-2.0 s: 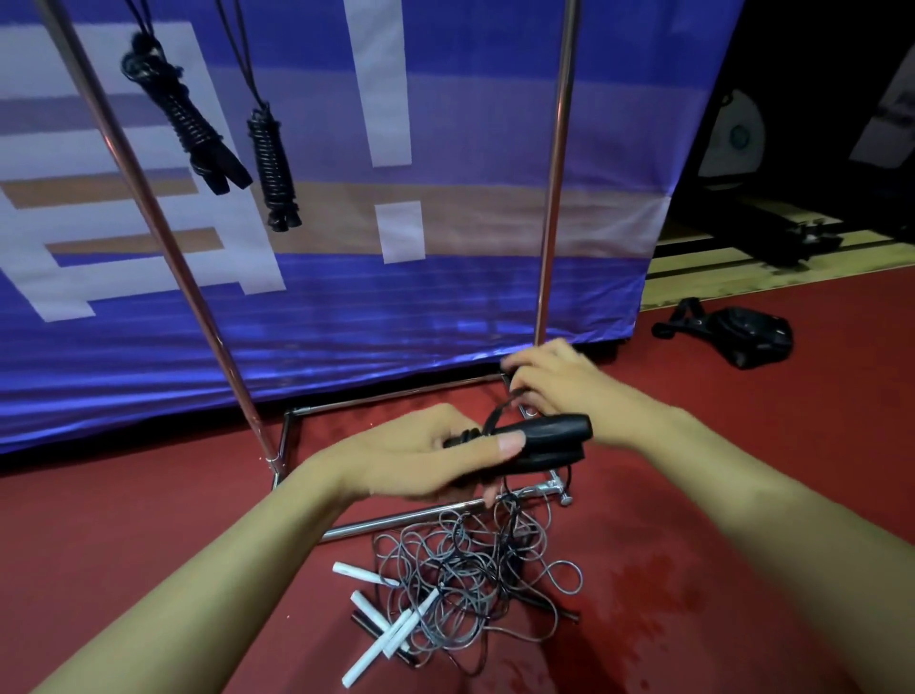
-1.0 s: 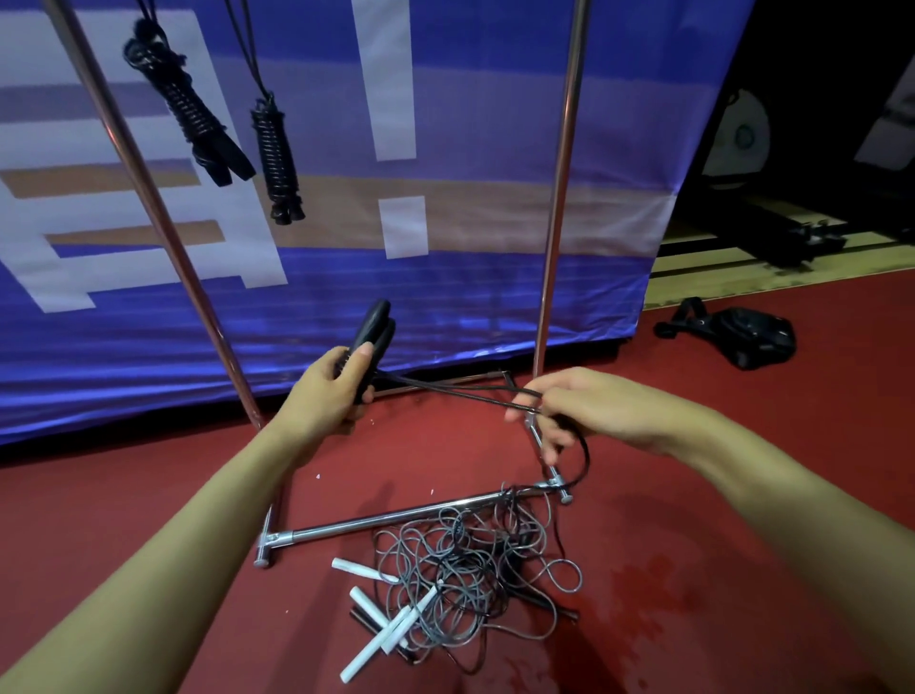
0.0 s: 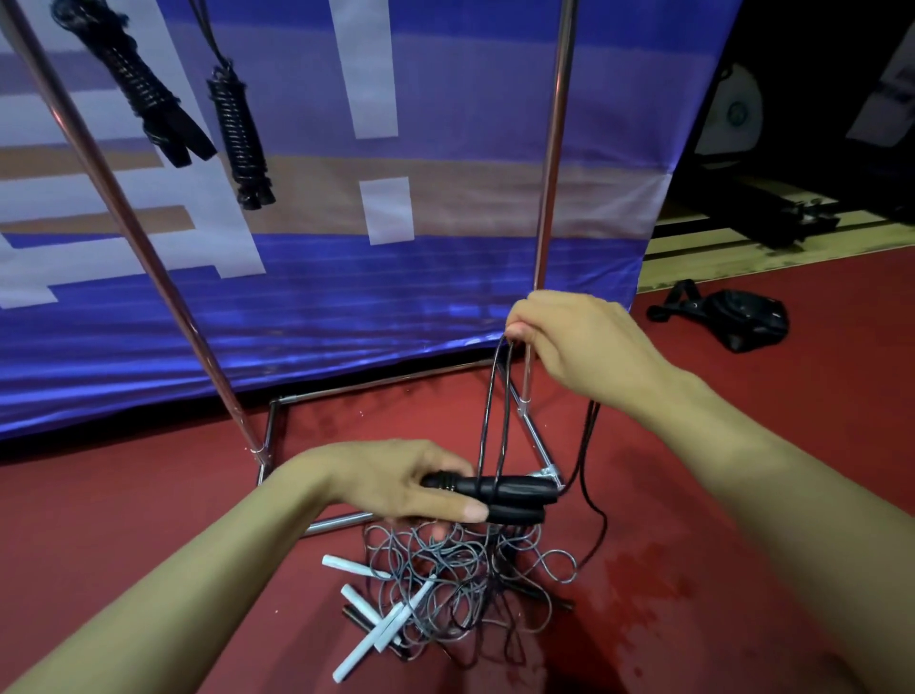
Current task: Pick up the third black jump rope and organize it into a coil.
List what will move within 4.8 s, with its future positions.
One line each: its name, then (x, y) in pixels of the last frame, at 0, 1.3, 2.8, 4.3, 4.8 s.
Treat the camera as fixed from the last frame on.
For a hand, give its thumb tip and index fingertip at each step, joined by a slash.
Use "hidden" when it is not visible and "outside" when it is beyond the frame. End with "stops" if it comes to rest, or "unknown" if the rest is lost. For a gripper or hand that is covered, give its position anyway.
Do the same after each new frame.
black jump rope: (483, 495) (437, 377) (430, 380) (451, 417) (411, 371)
left hand: (487, 513)/(469, 521) (441, 390)/(424, 407) (455, 391)/(451, 327) (469, 420)/(480, 379) (424, 367)/(411, 399)
right hand: (514, 322)/(514, 331) (473, 398)/(475, 296) (475, 429)/(475, 325) (492, 391)/(493, 405) (481, 420)/(484, 426)

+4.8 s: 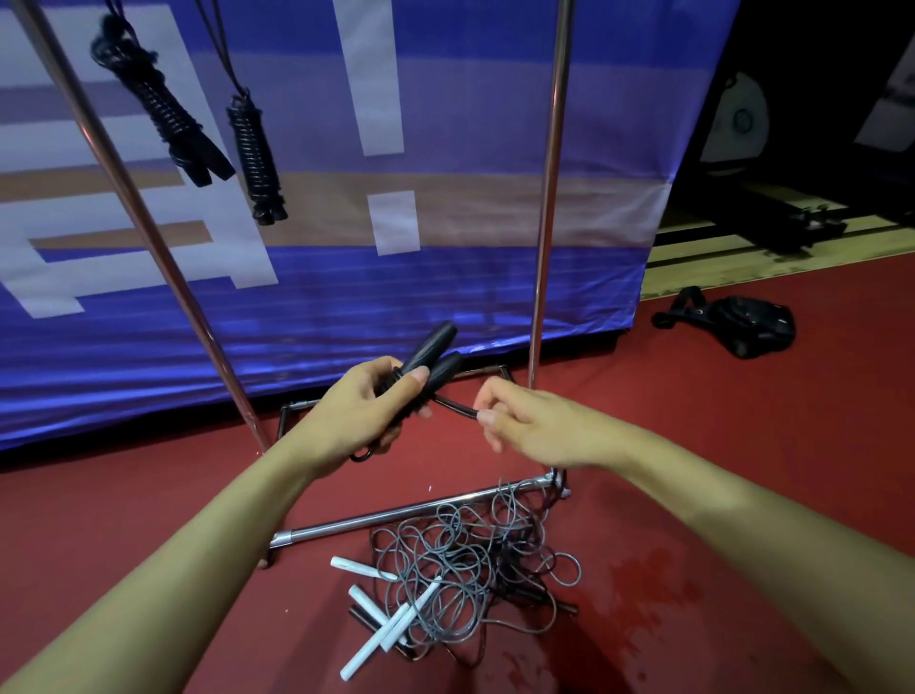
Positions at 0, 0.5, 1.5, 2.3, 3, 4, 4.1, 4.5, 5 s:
black jump rope: (413, 375) (425, 419) (448, 451) (395, 378) (442, 446) (448, 423) (444, 422) (411, 387) (434, 394)
left hand: (425, 370)/(413, 401) (445, 419)/(428, 436) (453, 458)/(441, 481) (400, 375)/(395, 393) (452, 449)/(446, 455) (464, 411)/(480, 402) (457, 406)/(470, 412) (419, 359)/(416, 391) (453, 395)/(447, 390)
right hand: (480, 421)/(483, 427) (471, 420)/(471, 406) (488, 394)/(520, 426) (476, 429)/(488, 426) (469, 403)/(462, 403) (508, 402)/(516, 419) (502, 403)/(519, 435) (476, 411)/(476, 414) (490, 409)/(492, 422)

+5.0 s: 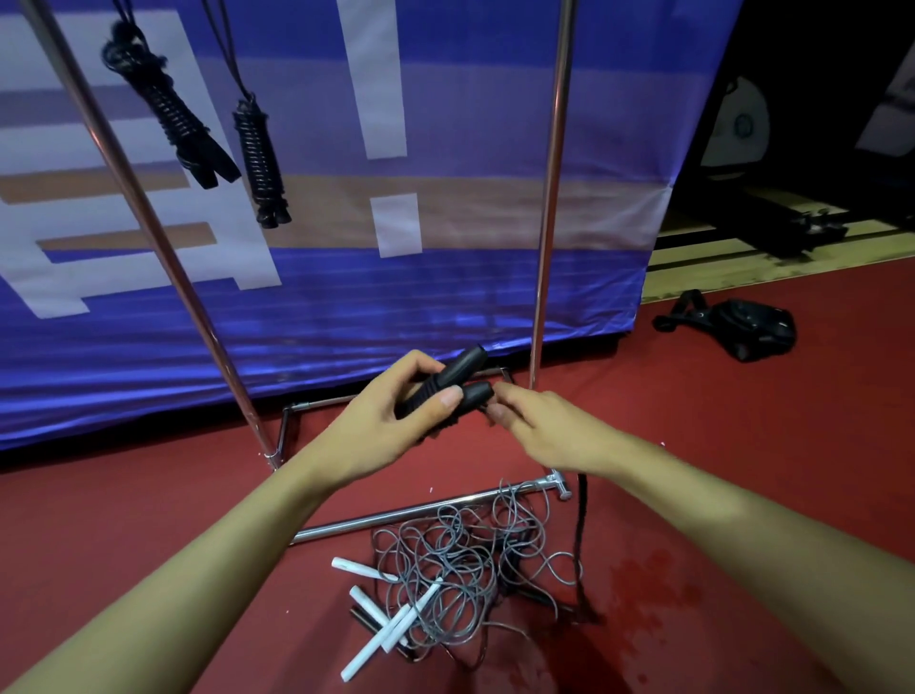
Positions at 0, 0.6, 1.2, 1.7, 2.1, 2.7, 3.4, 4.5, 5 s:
black jump rope: (436, 393) (411, 394) (447, 441) (462, 474) (452, 465) (416, 393) (401, 400) (462, 459) (426, 406)
left hand: (455, 394)/(449, 390) (446, 401)/(428, 388) (494, 462)/(460, 435) (491, 504)/(466, 477) (482, 498)/(469, 479) (450, 400)/(443, 383) (441, 415)/(403, 386) (502, 492)/(473, 459) (465, 414)/(463, 381)
right hand: (492, 410)/(493, 422) (466, 414)/(479, 404) (458, 416)/(465, 418) (481, 425)/(482, 428) (516, 417)/(516, 424) (483, 405)/(488, 409) (484, 412)/(495, 421) (491, 407)/(501, 419) (475, 393)/(465, 397)

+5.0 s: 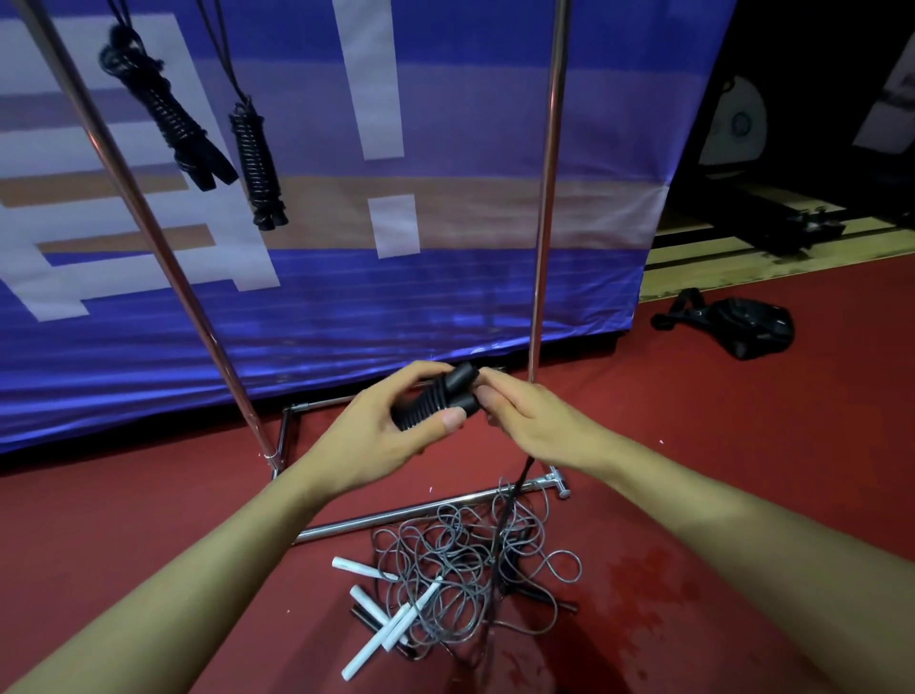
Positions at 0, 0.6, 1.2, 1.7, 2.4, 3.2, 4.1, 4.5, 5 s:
black jump rope: (423, 405) (421, 399) (436, 420) (439, 431) (462, 443) (425, 368) (390, 383) (380, 378) (411, 379)
left hand: (461, 412)/(460, 379) (460, 404)/(438, 380) (471, 438)/(450, 409) (484, 455)/(462, 422) (495, 469)/(492, 412) (450, 363)/(448, 347) (383, 307)/(412, 352) (378, 311)/(404, 339) (448, 383)/(437, 368)
right hand: (471, 391)/(462, 396) (472, 425)/(485, 416) (471, 435)/(481, 419) (459, 439)/(481, 424) (474, 396)/(487, 399) (473, 391)/(471, 410) (418, 440)/(437, 421) (475, 366)/(479, 380) (477, 377)/(477, 381)

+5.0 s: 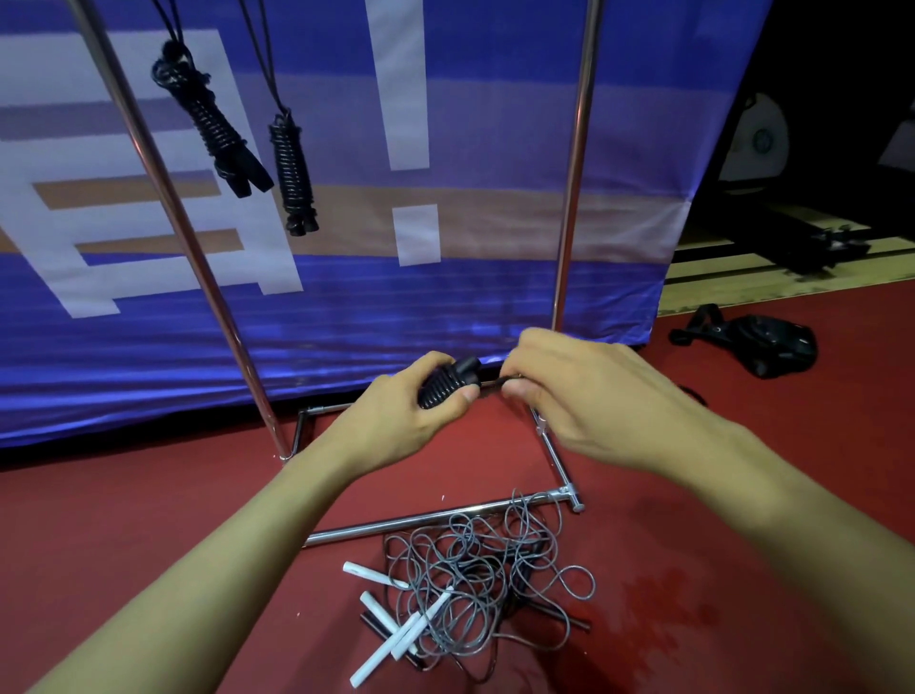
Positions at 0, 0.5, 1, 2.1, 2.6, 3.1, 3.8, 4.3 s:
black jump rope: (439, 386) (469, 434) (472, 440) (429, 403) (417, 417) (452, 450) (460, 432) (457, 418)
left hand: (474, 391)/(462, 376) (514, 474)/(486, 417) (527, 470)/(497, 436) (456, 410)/(455, 418) (424, 353)/(457, 390) (481, 394)/(497, 429) (476, 383)/(513, 395) (415, 319)/(468, 402)
right hand: (507, 387)/(505, 390) (504, 421)/(506, 430) (485, 424)/(489, 435) (521, 403)/(515, 402) (485, 414)/(506, 422) (489, 407)/(475, 383) (491, 392)/(478, 370) (482, 398)/(494, 380)

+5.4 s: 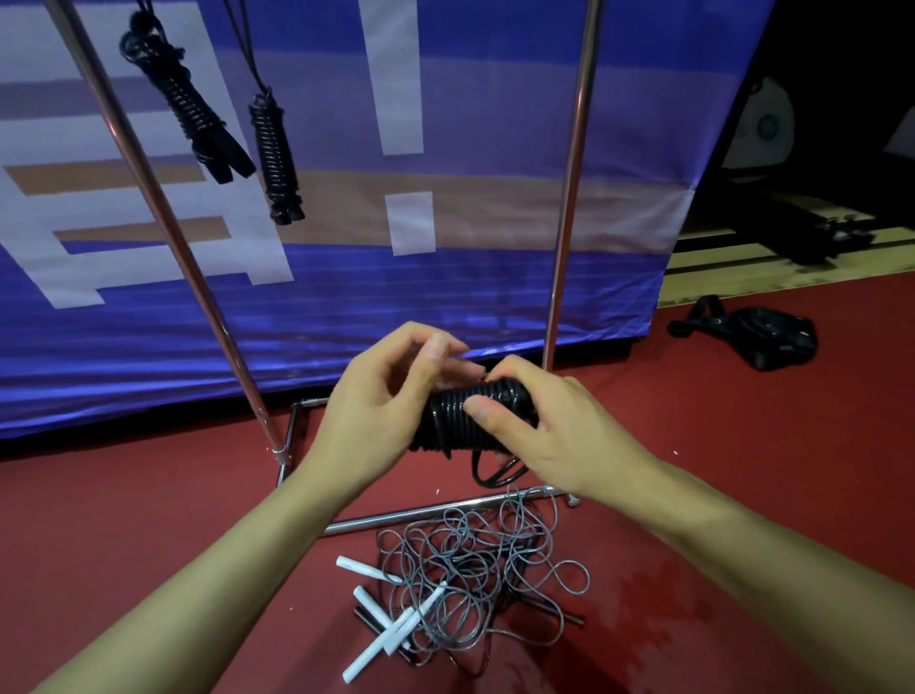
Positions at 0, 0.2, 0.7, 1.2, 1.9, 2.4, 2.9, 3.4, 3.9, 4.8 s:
black jump rope: (455, 419) (459, 431) (451, 417) (425, 384) (423, 392) (457, 461) (404, 396) (447, 418) (447, 434) (438, 392)
left hand: (444, 345)/(460, 359) (464, 383)/(490, 389) (479, 432)/(484, 387) (427, 374)/(448, 315) (439, 383)/(452, 362) (474, 458)/(477, 455) (410, 360)/(439, 382) (459, 431)/(476, 390) (460, 419)/(474, 404) (467, 401)/(465, 379)
right hand: (466, 404)/(486, 403) (468, 415)/(489, 408) (480, 430)/(478, 387) (490, 432)/(500, 463) (503, 374)/(481, 406) (528, 319)/(497, 303) (480, 448)/(488, 441) (510, 406)/(515, 426) (481, 436)/(456, 406) (481, 380)/(501, 427)

